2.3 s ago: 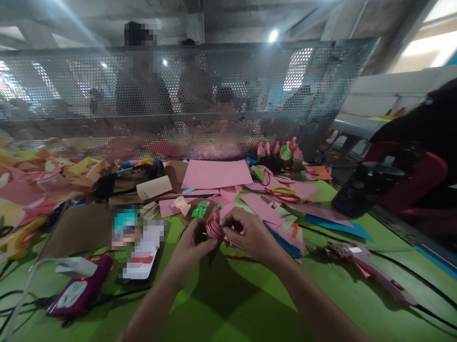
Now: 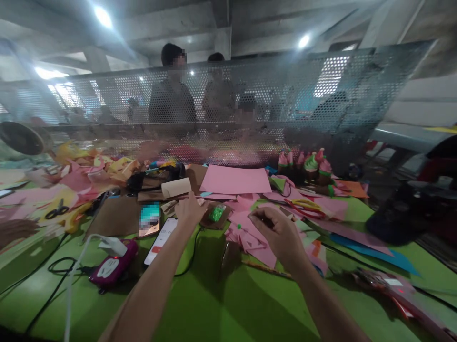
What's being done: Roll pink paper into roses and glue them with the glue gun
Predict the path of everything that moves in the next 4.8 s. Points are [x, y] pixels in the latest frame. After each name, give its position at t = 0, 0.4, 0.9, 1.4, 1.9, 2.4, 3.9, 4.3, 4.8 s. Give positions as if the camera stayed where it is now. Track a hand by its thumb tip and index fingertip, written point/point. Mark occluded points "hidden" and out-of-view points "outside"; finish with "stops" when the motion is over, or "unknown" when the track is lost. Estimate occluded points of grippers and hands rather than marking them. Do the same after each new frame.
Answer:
small plastic bag of peach clay: [198, 201] [209, 194] [231, 219] [232, 221] [235, 224] [236, 224] [226, 222] [227, 220] [231, 222]
left hand: [207, 202]/[196, 199] [211, 200]/[203, 184] [230, 226]/[231, 220] [232, 226]/[234, 228] [229, 232]/[237, 234] [238, 224]/[239, 236] [233, 214]/[227, 228] [235, 220]/[231, 230] [238, 223]/[235, 229]
right hand: [251, 215]/[252, 220] [253, 216]/[250, 220] [237, 227]/[238, 224] [237, 230]/[239, 226] [237, 230]/[237, 221] [245, 229]/[241, 227] [246, 220]/[249, 216] [238, 227]/[238, 225] [237, 232]/[244, 230]

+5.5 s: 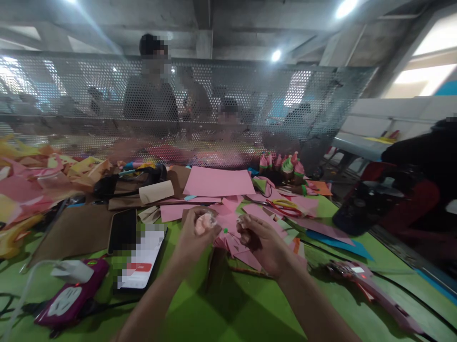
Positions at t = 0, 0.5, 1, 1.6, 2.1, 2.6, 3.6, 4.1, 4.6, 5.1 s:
small plastic bag of peach clay: [206, 222] [216, 231] [223, 233] [223, 234] [220, 238] [224, 238] [213, 229] [217, 226] [220, 228] [221, 233]
left hand: [219, 225]/[209, 213] [220, 222]/[218, 229] [223, 224]/[219, 235] [226, 229]/[219, 233] [228, 234]/[219, 234] [226, 231]/[220, 233] [220, 224]/[220, 220] [224, 227]/[223, 215] [227, 238]/[226, 225] [225, 228]/[223, 229]
right hand: [241, 218]/[242, 225] [233, 227]/[232, 224] [226, 233]/[225, 231] [227, 235]/[226, 232] [222, 238]/[226, 238] [230, 233]/[234, 231] [240, 224]/[236, 222] [224, 233]/[228, 235] [235, 226]/[237, 233] [227, 228]/[229, 230]

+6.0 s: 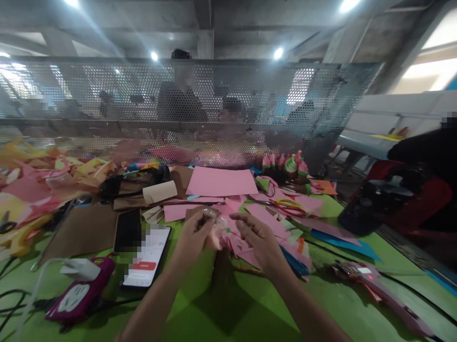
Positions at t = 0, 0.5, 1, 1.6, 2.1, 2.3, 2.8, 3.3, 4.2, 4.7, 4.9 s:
small plastic bag of peach clay: [215, 235] [196, 223] [180, 213] stops
small strip of peach clay: [232, 218] [245, 208] hidden hidden hidden hidden hidden hidden hidden hidden hidden
left hand: [213, 220]/[215, 222] [199, 192]/[190, 183] [242, 224]/[249, 205] [225, 242]/[244, 213] [221, 244]/[227, 215] unknown
right hand: [236, 222]/[230, 220] [251, 213]/[244, 205] [249, 215]/[237, 189] [240, 223]/[237, 189] [195, 269]/[198, 217] [199, 252]/[208, 205] [191, 239]/[197, 204] [170, 263]/[177, 214] [161, 280]/[167, 227] [169, 273]/[175, 223] [180, 246]/[188, 206]

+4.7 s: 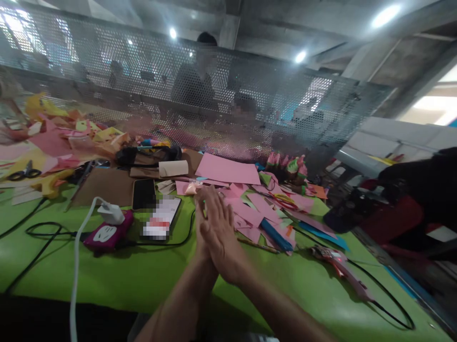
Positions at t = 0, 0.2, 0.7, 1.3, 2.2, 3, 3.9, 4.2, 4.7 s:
small strip of peach clay: hidden hidden hidden hidden [234, 223] hidden [215, 217] [241, 204] [247, 216]
left hand: [195, 214]/[206, 190] [208, 207]/[219, 188] [204, 202]/[225, 186] [215, 203]/[234, 190] [215, 206]/[234, 196] [222, 209]/[233, 195] [214, 206]/[233, 201] [218, 198]/[229, 199] [228, 229]/[218, 228]
right hand: [199, 219]/[204, 187] [205, 205]/[213, 177] [207, 197]/[211, 176] [213, 192]/[218, 175] [229, 182]/[227, 168] [207, 198]/[208, 179] [220, 223]/[217, 217] [240, 206]/[241, 206] [248, 215]/[247, 217]

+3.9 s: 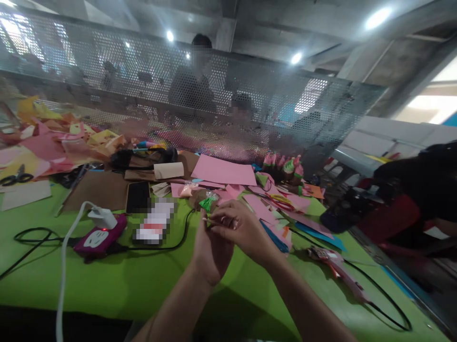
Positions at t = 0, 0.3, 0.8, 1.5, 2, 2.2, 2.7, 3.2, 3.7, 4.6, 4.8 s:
pink paper swirl on brown cone: hidden [221, 229] [222, 225] [224, 216] stops
small strip of peach clay: [208, 219] [234, 206] [241, 218] [233, 223] [232, 221] [232, 221] [230, 221] stops
left hand: [208, 208]/[226, 203] [211, 200]/[222, 201] [223, 231]/[213, 230] [225, 223]/[223, 213] [228, 215]/[227, 214] [228, 217]/[228, 214] [228, 220]/[229, 218] [228, 219]/[227, 216] [225, 217]/[223, 217] stops
right hand: [213, 226]/[209, 219] [232, 208]/[234, 208] [241, 217]/[241, 219] [234, 223]/[234, 224] [236, 222]/[235, 223] [235, 223]/[234, 223] [235, 223]/[234, 225] [233, 226]/[233, 228] [232, 227]/[232, 225] stops

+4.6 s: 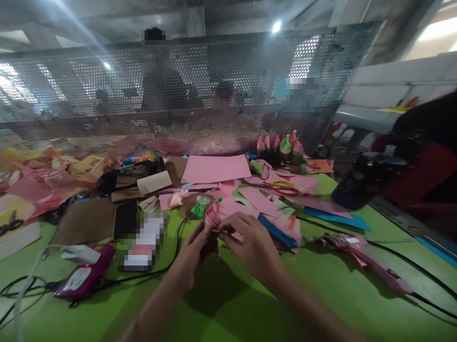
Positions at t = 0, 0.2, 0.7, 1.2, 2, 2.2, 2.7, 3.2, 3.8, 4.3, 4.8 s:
left hand: [210, 226]/[212, 225] [211, 225]/[212, 224] [213, 229]/[216, 225] [211, 227]/[215, 227] [212, 229]/[214, 231] [210, 227]/[214, 229] [212, 229]/[217, 232] [214, 233]/[218, 229] [211, 232]/[213, 233] [211, 232]/[214, 233] [205, 234]/[213, 235]

